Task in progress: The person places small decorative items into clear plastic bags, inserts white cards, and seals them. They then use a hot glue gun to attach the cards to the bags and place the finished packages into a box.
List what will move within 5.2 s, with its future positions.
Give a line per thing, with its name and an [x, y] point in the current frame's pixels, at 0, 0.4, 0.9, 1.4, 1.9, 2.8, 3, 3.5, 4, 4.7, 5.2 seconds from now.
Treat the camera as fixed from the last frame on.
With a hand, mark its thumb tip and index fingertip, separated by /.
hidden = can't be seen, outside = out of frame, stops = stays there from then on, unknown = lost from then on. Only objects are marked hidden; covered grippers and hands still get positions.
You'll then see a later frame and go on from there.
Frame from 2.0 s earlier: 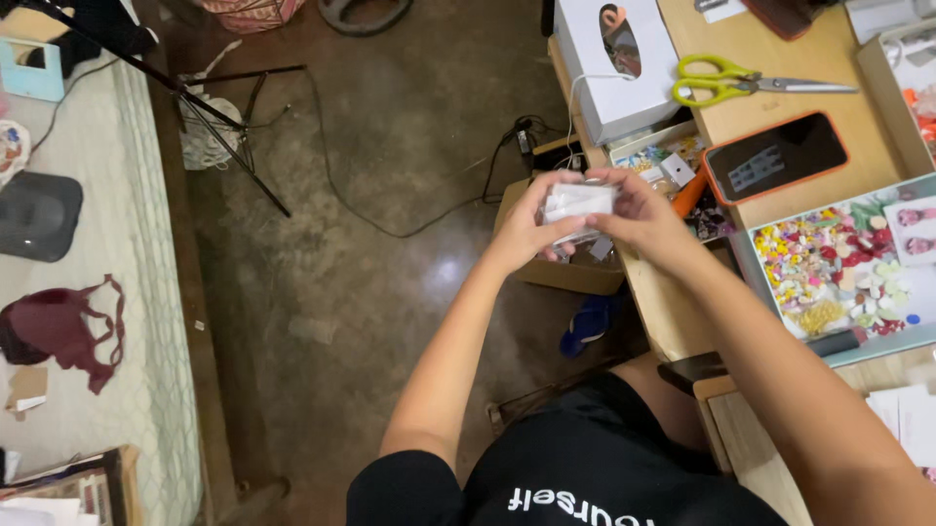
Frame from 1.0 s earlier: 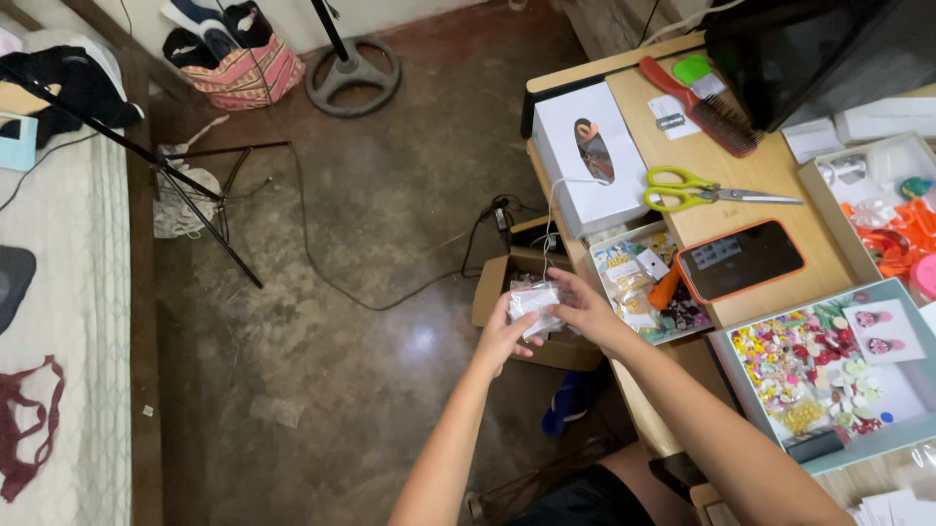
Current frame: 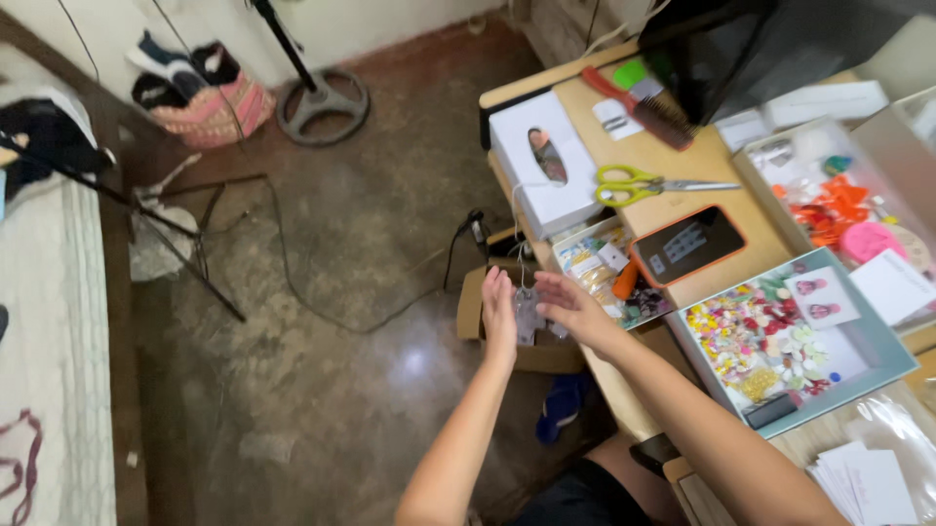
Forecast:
left hand: [505, 279]/[495, 268] [705, 290]/[704, 248] outside outside outside outside outside outside outside [868, 462]/[907, 448] [878, 465]/[916, 451]
right hand: [535, 310]/[536, 273] [676, 331]/[684, 282] outside outside outside outside outside outside outside [860, 513]/[893, 486] [840, 512]/[867, 481]

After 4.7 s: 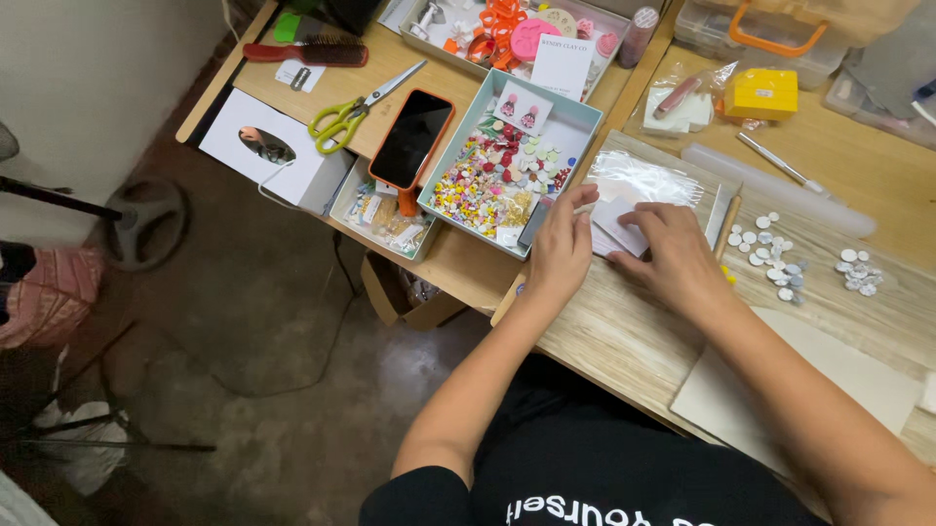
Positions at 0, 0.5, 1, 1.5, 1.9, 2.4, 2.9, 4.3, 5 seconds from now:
small stack of white cards: [616, 231] [612, 236] [612, 239] [615, 237] [612, 234] [612, 245] [661, 285] [790, 377] [784, 377]
left hand: [581, 216]/[591, 187] [585, 214]/[595, 185] [586, 215]/[593, 189] [594, 219]/[597, 191] [601, 227]/[591, 188] [601, 238]/[599, 213] [641, 285]/[649, 264] [813, 387]/[867, 367] [801, 378]/[863, 375]
right hand: [614, 253]/[622, 218] [609, 262]/[611, 226] [607, 264]/[609, 215] [609, 261]/[612, 201] [602, 259]/[611, 196] [612, 258]/[607, 211] [675, 295]/[672, 258] [842, 398]/[837, 378] [822, 394]/[822, 380]

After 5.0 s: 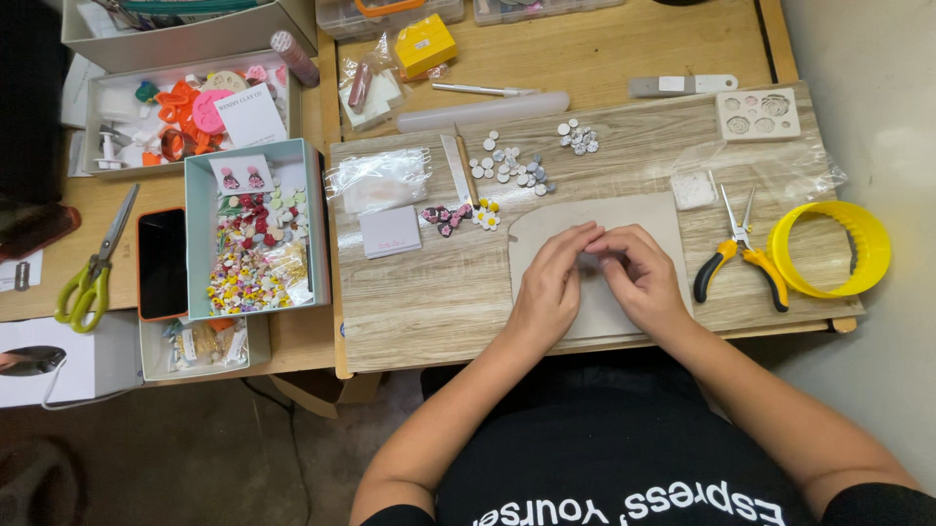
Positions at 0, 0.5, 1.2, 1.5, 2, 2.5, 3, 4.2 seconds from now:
small stack of white cards: [594, 257] [593, 268] [586, 270] [584, 268] [597, 263] [583, 256] [579, 262] [576, 275]
left hand: [569, 260]/[599, 229] [579, 264]/[606, 240] [572, 267]/[594, 243] [570, 268]/[590, 242] [592, 285]/[586, 237] [579, 280]/[568, 230] [580, 285]/[567, 234] [571, 297]/[564, 247]
right hand: [603, 258]/[592, 249] [607, 262]/[596, 256] [601, 262]/[593, 256] [600, 261]/[591, 251] [605, 258]/[602, 225] [595, 277]/[590, 225] [599, 290]/[586, 230] [632, 259]/[629, 218]

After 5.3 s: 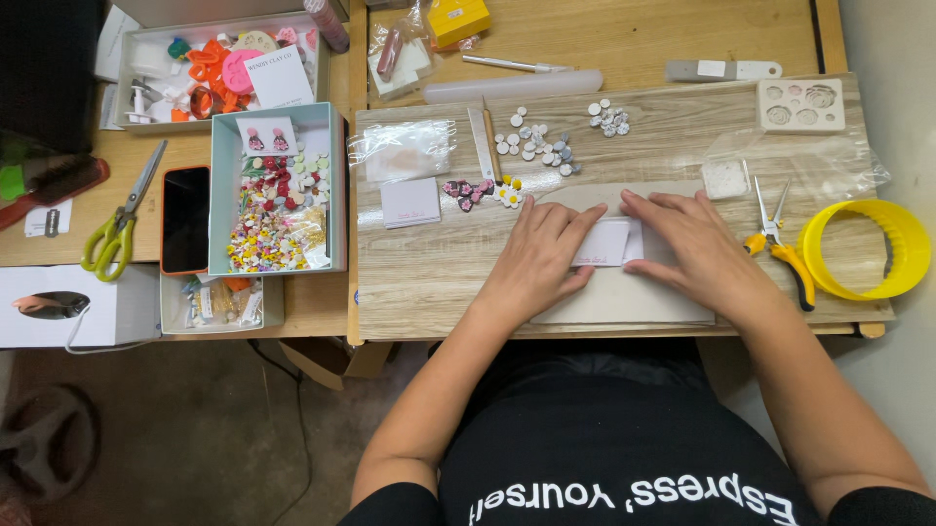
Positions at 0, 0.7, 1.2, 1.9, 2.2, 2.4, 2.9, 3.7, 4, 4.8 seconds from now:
small stack of white cards: [608, 243] [566, 219] [587, 236] [584, 252] stops
white card with pink print: hidden [603, 266] [582, 311] [520, 215] [427, 197] [409, 196] hidden hidden hidden hidden
orange and black rotary tool: hidden hidden hidden hidden hidden hidden [230, 278] [230, 278] [230, 278] [196, 285]
left hand: [587, 267]/[601, 207] [571, 244]/[553, 191] [588, 261]/[583, 210] [494, 219]/[491, 199] [395, 196]/[388, 167] [375, 197]/[359, 168] [257, 205]/[250, 181] [123, 288]/[113, 274] [127, 287]/[121, 272] [230, 268]/[231, 275]
right hand: [628, 270]/[625, 196] [614, 310]/[614, 252] [590, 334]/[591, 301] [534, 230]/[512, 212] [442, 219]/[427, 209] [426, 215]/[422, 207] [308, 218]/[284, 204] [165, 288]/[135, 276] [177, 281]/[145, 272] [191, 270]/[175, 271]

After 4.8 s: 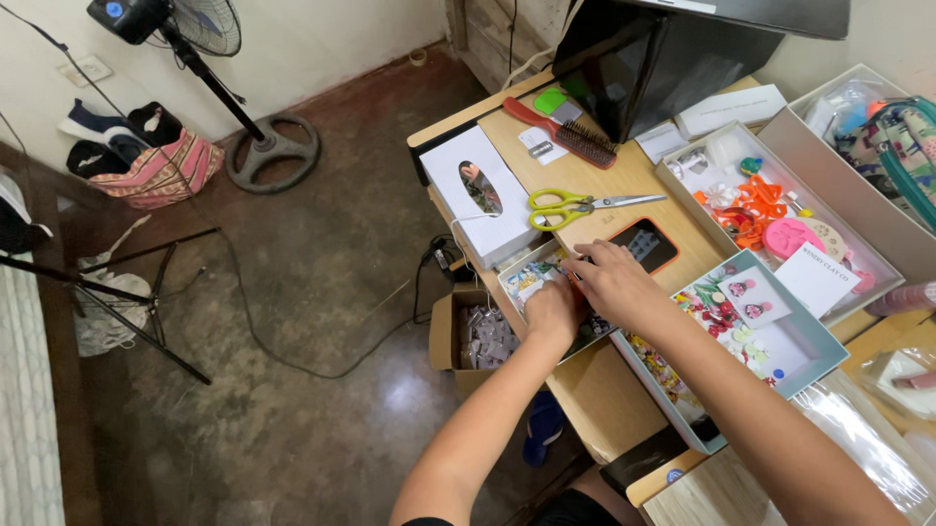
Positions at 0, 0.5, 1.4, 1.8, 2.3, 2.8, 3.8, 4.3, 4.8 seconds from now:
orange and black rotary tool: [563, 288] [557, 279] [887, 419] outside outside outside outside stops
left hand: [575, 291]/[563, 290] [568, 295]/[543, 294] [919, 465]/[848, 426] outside outside outside outside outside outside
right hand: [578, 281]/[566, 265] [578, 281]/[566, 264] [890, 413]/[918, 383] outside outside outside outside stops

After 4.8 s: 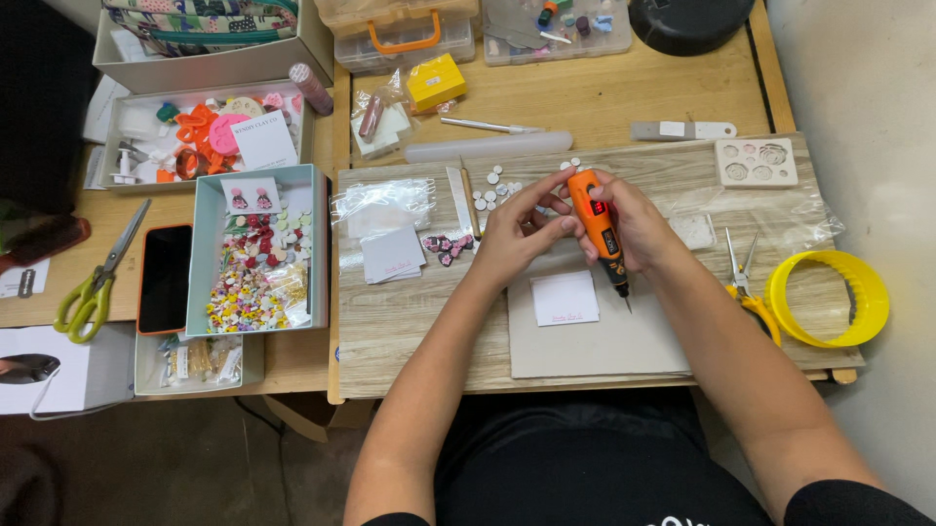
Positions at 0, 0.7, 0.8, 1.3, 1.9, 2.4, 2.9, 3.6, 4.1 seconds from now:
white card with pink print: hidden hidden hidden hidden hidden hidden [565, 287] [583, 279] [593, 264]
orange and black rotary tool: [597, 226] [603, 221] [611, 213] [607, 215] [611, 235] [624, 278] [624, 287] [644, 285] [653, 274]
left hand: [573, 219]/[567, 169] [555, 205]/[554, 170] [538, 211]/[545, 196] [566, 328]/[556, 274] [565, 322]/[556, 278] [565, 321]/[552, 273] [569, 315]/[558, 257] [566, 331]/[541, 257] [555, 334]/[554, 291]
right hand: [589, 194]/[565, 189] [599, 180]/[572, 179] [611, 172]/[580, 171] [607, 173]/[572, 175] [612, 192]/[578, 190] [603, 242]/[588, 231] [587, 281]/[587, 243] [610, 273]/[611, 237] [618, 259]/[626, 224]

